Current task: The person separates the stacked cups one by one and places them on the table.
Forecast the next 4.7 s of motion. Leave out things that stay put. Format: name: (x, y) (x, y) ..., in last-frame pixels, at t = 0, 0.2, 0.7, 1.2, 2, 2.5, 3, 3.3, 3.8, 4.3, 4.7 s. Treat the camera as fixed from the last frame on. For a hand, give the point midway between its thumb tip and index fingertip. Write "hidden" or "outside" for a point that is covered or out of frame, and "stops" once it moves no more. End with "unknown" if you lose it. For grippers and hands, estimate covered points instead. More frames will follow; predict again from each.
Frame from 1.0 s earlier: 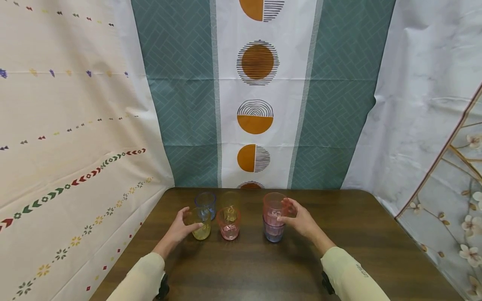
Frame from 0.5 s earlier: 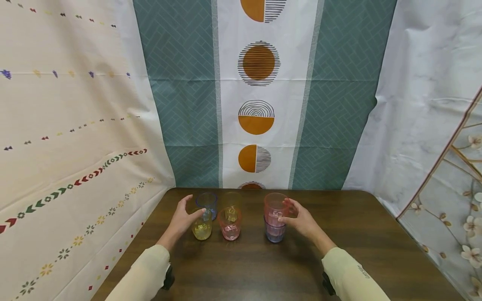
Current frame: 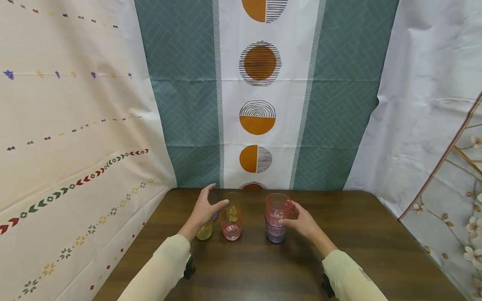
translucent pink plastic cup: (277, 207) (277, 207) (277, 207) (277, 207) (277, 205) (277, 205) (277, 205) (277, 202) (270, 190) (256, 193) (241, 201)
left hand: (218, 192) (229, 192) (256, 199) (269, 203) (273, 204) (273, 204) (272, 202) (271, 196) (263, 185) (250, 187) (233, 196)

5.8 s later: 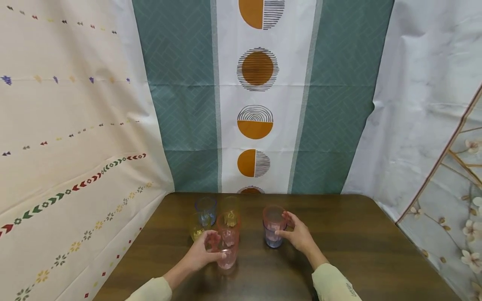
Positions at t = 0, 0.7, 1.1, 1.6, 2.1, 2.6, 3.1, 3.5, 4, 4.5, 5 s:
translucent pink plastic cup: (274, 222) (274, 222) (274, 222) (274, 222) (275, 220) (274, 220) (275, 220) (275, 220) (275, 217) (272, 206) (252, 195)
left hand: (219, 244) (218, 244) (216, 222) (248, 200) (268, 210) (269, 215) (271, 216) (271, 216) (270, 211) (266, 197) (246, 188)

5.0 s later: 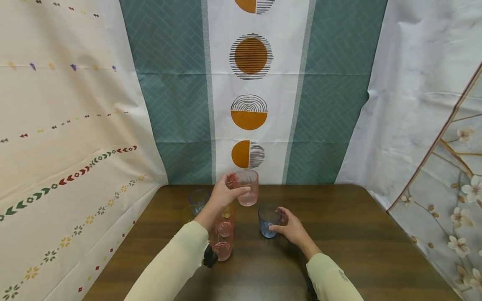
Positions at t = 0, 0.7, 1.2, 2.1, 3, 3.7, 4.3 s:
translucent pink plastic cup: (246, 187) (225, 188) (208, 195) (188, 226) (185, 246) stops
translucent blue plastic cup: (269, 222) (269, 221) (269, 221) (269, 221) (269, 221) (256, 219) (251, 222)
left hand: (240, 180) (216, 181) (199, 189) (178, 221) (178, 240) stops
right hand: (272, 218) (272, 218) (272, 218) (272, 218) (273, 217) (259, 214) (254, 217)

